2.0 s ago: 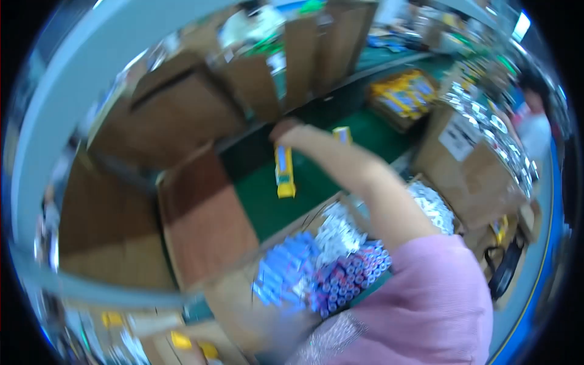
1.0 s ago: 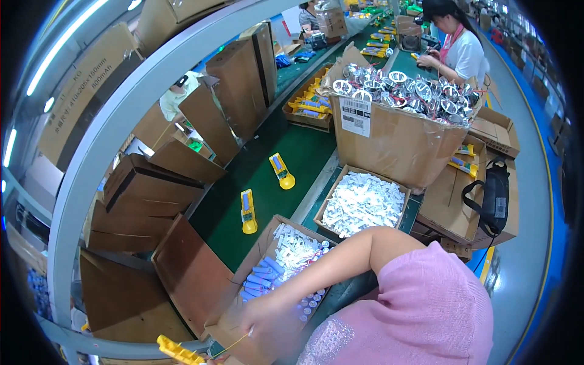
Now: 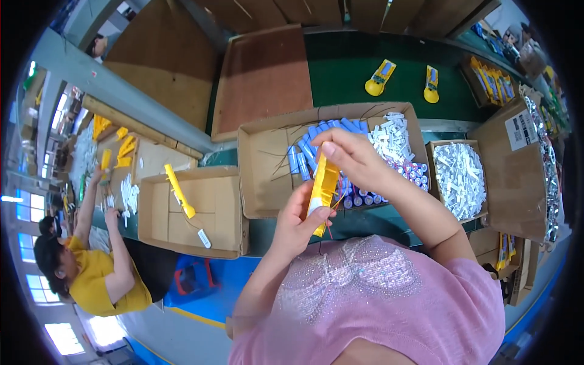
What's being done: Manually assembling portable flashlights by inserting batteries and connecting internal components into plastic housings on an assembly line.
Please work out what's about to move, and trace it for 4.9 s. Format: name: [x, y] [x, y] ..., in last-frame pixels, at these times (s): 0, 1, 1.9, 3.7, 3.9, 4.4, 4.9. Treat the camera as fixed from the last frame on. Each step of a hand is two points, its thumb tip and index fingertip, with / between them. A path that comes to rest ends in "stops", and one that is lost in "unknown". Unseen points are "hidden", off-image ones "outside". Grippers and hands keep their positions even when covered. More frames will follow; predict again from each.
yellow flashlight housing: [323, 190] [262, 171] [279, 195] [255, 183] [257, 183] [264, 180] [288, 185]
blue cylindrical battery: hidden hidden hidden [296, 158] [281, 184] [270, 179] [286, 180]
left hand: [328, 209]/[316, 180] [284, 191]/[258, 168] [284, 198]/[270, 176] [272, 201]/[254, 189] [276, 202]/[253, 188] [283, 195]/[266, 180] [297, 199]/[292, 184]
right hand: [329, 146]/[320, 141] [278, 176]/[284, 171] [279, 176]/[273, 148] [295, 158]/[298, 141] [278, 182]/[279, 157] [266, 183]/[264, 144] [272, 192]/[276, 156]

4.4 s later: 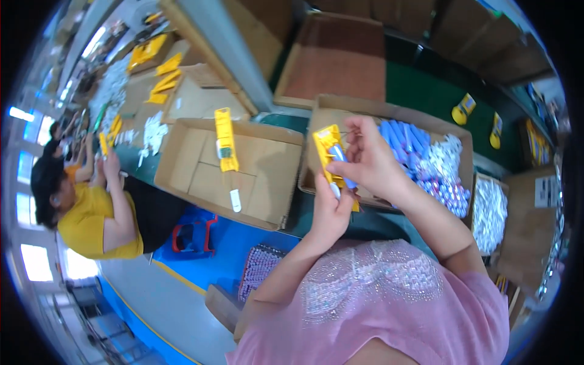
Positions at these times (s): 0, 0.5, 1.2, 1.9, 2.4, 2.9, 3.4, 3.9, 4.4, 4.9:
yellow flashlight housing: [333, 164] [348, 178] [327, 186] [325, 190] [354, 184] [386, 160] [447, 108] stops
yellow flashlight housing: hidden hidden hidden hidden hidden hidden [208, 145] [218, 138] [305, 93] [306, 124]
blue cylindrical battery: [342, 165] [348, 172] [324, 175] [320, 178] [355, 177] [393, 147] [450, 103] stops
small white plastic piece: hidden hidden hidden hidden [397, 146] [382, 113] hidden hidden hidden hidden
left hand: [349, 185]/[335, 165] [366, 194]/[361, 177] [327, 178]/[342, 171] [323, 183]/[335, 173] [354, 177]/[362, 174] [387, 167]/[378, 149] [197, 172]/[196, 168] [219, 157]/[214, 146] [312, 154]/[269, 89] [318, 161]/[284, 123]
right hand: [337, 168]/[348, 129] [345, 179]/[351, 144] [439, 157]/[437, 153] [440, 156]/[439, 154] [408, 155]/[410, 149] [392, 111]/[386, 105] [452, 93]/[451, 92] [451, 79]/[448, 66] [332, 184]/[321, 127] [379, 157]/[364, 150]

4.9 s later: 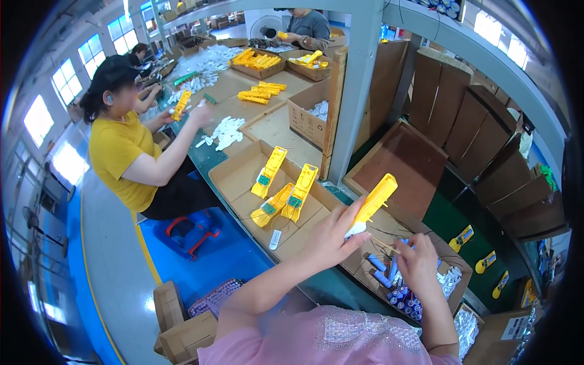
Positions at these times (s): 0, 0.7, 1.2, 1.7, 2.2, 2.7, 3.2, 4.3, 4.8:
yellow flashlight housing: [370, 206] [387, 253] [395, 269] [379, 240] [366, 237] [372, 238] [380, 238] [377, 248] [403, 262]
blue cylindrical battery: hidden hidden hidden hidden hidden hidden hidden [388, 250] [415, 258]
left hand: [368, 237]/[360, 198] [382, 263]/[388, 255] [388, 297]/[388, 250] [376, 269]/[374, 239] [350, 239]/[365, 231] [360, 248]/[365, 229] [375, 264]/[366, 233] [369, 270]/[364, 245] [386, 274]/[385, 257]
right hand: [404, 254]/[397, 245] [413, 235]/[413, 224] [417, 238]/[401, 246] [382, 248]/[386, 248] [369, 268]/[375, 255] [372, 262]/[376, 260] [375, 253]/[383, 249] [372, 261]/[376, 253] [388, 264]/[394, 251]

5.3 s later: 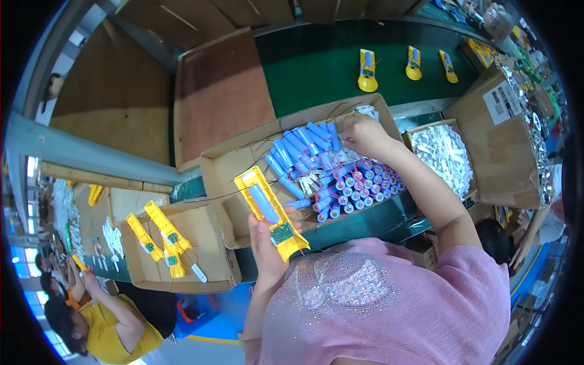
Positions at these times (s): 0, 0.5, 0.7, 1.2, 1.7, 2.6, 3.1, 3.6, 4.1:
yellow flashlight housing: [271, 214] [289, 205] [274, 208] [283, 198] [292, 76] [298, 106] stops
yellow flashlight housing: [167, 227] [167, 227] [167, 227] [167, 227] [167, 227] [155, 205] [213, 210] [244, 214] [267, 218]
blue cylindrical battery: [263, 203] [273, 199] [256, 205] [271, 197] [288, 62] [282, 111] stops
small white plastic piece: hidden hidden [293, 159] [265, 160] hidden hidden hidden hidden hidden
left hand: [256, 220]/[268, 205] [268, 209]/[288, 191] [255, 214]/[271, 192] [284, 213]/[277, 193] [174, 204]/[156, 200] [195, 229]/[150, 205] [226, 222]/[210, 201] [248, 225]/[250, 200] [278, 236]/[260, 210]
right hand: [348, 145]/[345, 138] [312, 188]/[302, 181] [301, 161]/[294, 160] [273, 159]/[274, 152] [275, 32]/[272, 36] [248, 228]/[209, 195] [241, 164]/[227, 164] [238, 174]/[217, 181] [246, 177]/[250, 188]

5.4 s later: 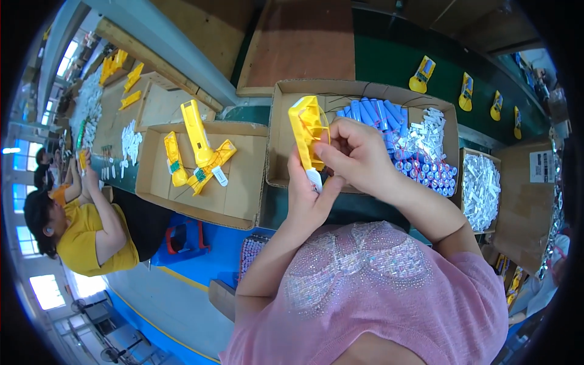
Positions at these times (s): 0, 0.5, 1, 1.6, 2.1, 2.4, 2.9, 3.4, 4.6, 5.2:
yellow flashlight housing: [311, 139] [283, 157] [287, 156] [307, 148] [311, 152] [259, 174] [264, 165] [269, 158] [334, 153] [349, 145]
blue cylindrical battery: hidden hidden [333, 140] [313, 145] [311, 146] hidden hidden hidden [337, 140] [357, 132]
small white plastic piece: hidden hidden hidden hidden hidden hidden hidden [419, 112] hidden [359, 103]
left hand: [332, 173]/[299, 139] [294, 168]/[281, 152] [303, 173]/[285, 152] [331, 170]/[304, 148] [321, 165]/[305, 147] [250, 167]/[286, 150] [257, 169]/[287, 146] [264, 158]/[292, 136] [325, 155]/[331, 142] [355, 156]/[338, 134]
right hand: [321, 148]/[328, 146] [325, 164]/[331, 159] [336, 141]/[333, 123] [311, 152]/[308, 130] [312, 149]/[310, 128] [383, 112]/[372, 109] [419, 128]/[418, 122] [419, 118]/[419, 111] [348, 136]/[348, 131] [364, 103]/[366, 99]

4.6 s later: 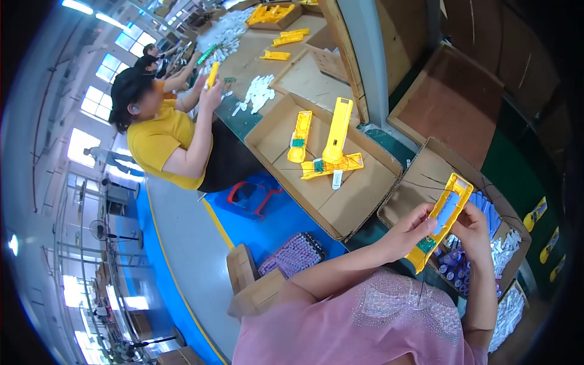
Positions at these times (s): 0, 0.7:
blue cylindrical battery: [446, 212] [462, 215]
left hand: [434, 219]/[441, 210] [450, 233]/[448, 207]
right hand: [455, 214]/[457, 211] [479, 196]/[482, 193]

